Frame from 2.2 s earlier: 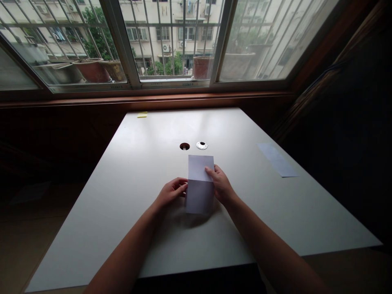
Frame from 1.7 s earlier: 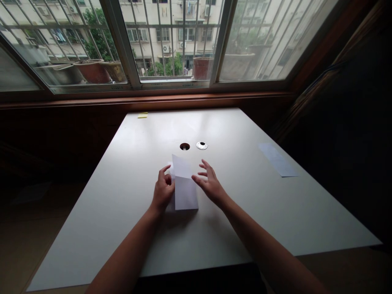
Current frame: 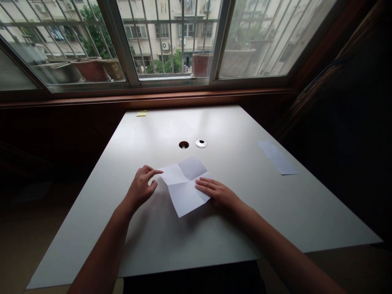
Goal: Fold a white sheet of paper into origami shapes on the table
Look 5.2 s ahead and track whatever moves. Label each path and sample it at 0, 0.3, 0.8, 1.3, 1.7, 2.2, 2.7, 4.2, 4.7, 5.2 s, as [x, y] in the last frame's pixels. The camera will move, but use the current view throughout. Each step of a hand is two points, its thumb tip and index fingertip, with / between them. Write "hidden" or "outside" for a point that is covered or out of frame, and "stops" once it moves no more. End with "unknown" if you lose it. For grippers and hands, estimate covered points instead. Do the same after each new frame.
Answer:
left hand: [156, 181]/[164, 173] [165, 199]/[179, 191] [171, 201]/[178, 199] [174, 189]/[174, 180] [172, 187]/[172, 177] [179, 174]/[178, 168] [181, 172]/[181, 168] [182, 178]/[178, 185] stops
right hand: [212, 195]/[195, 186] [209, 200]/[194, 194] [208, 200]/[199, 200] [199, 186]/[199, 177] [194, 180]/[192, 172] [192, 178]/[191, 171] [193, 177]/[191, 170] [186, 174]/[188, 175] stops

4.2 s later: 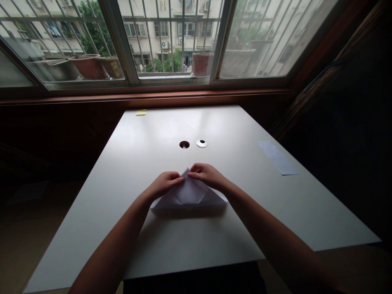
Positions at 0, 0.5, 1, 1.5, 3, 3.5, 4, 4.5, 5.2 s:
left hand: [185, 178]/[181, 186] [185, 178]/[181, 187] [185, 179]/[180, 188] [186, 180]/[181, 189] [183, 178]/[187, 170] stops

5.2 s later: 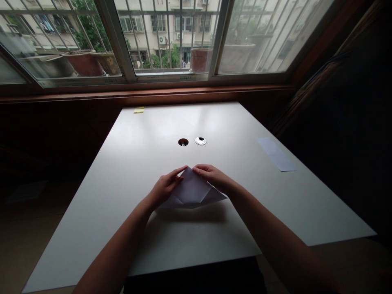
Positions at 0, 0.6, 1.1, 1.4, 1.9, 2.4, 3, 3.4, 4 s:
white origami paper sheet: [190, 190] [194, 187] [191, 172] [184, 173] [183, 170] [179, 163] [177, 163] [182, 159] [186, 156]
left hand: [182, 179]/[186, 167] [176, 179]/[180, 167] [169, 174]/[173, 159] [172, 170]/[172, 165] [177, 173]/[176, 166] [176, 172]/[171, 168] [171, 171]/[161, 159] [177, 175]/[164, 159] [177, 175]/[171, 163]
right hand: [194, 169]/[192, 176] [196, 166]/[197, 171] [201, 157]/[199, 162] [195, 160]/[193, 166] [197, 159]/[195, 165] [196, 159]/[196, 166] [194, 163]/[194, 168] [198, 160]/[198, 165] [201, 159]/[200, 163]

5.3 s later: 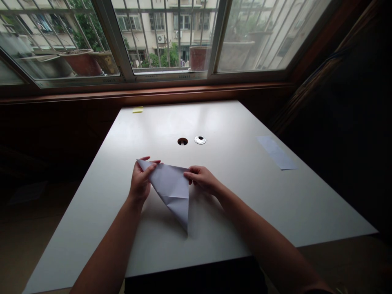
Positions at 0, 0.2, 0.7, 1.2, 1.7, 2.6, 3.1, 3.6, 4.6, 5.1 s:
white origami paper sheet: [172, 186] [173, 186] [176, 184] [178, 167] [190, 172] [190, 181] [194, 181] stops
left hand: [155, 164]/[149, 158] [155, 165]/[148, 158] [153, 164]/[144, 154] [157, 168]/[150, 157] [160, 170]/[158, 164] [164, 172]/[166, 167] [190, 195]/[196, 185] stops
right hand: [185, 174]/[188, 179] [186, 173]/[188, 178] [189, 169]/[189, 172] [201, 165]/[196, 162] [204, 162]/[202, 162] [196, 165]/[198, 169] [196, 164]/[197, 168] [198, 165]/[199, 164] [199, 188]/[196, 188] [203, 201]/[193, 194]

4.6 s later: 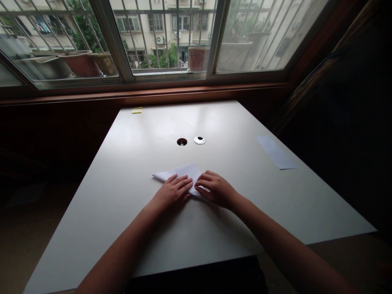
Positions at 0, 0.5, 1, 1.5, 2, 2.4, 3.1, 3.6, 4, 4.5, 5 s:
right hand: [198, 188]/[196, 188] [202, 201]/[192, 194] [200, 204]/[190, 194] [198, 207]/[188, 196] [205, 212]/[194, 201] [214, 216]/[202, 205] [218, 219]/[204, 209] [237, 228]/[225, 221] [225, 211]/[215, 204] [210, 210]/[201, 202] [211, 211]/[204, 198]

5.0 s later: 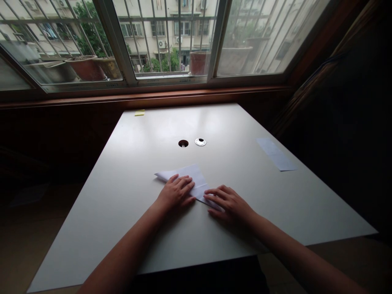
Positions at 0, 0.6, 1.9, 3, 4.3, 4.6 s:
white origami paper sheet: [196, 183] [196, 183] [187, 183] [175, 172] [187, 193] [184, 187]
left hand: [195, 199]/[196, 185] [195, 199]/[195, 184] [179, 184]/[186, 180] [171, 170]/[172, 167] [177, 183]/[181, 170] [174, 178]/[175, 165]
right hand: [211, 210]/[205, 197] [214, 206]/[205, 198] [220, 182]/[217, 169] [192, 163]/[191, 169] [187, 171]/[187, 172] [189, 169]/[187, 167]

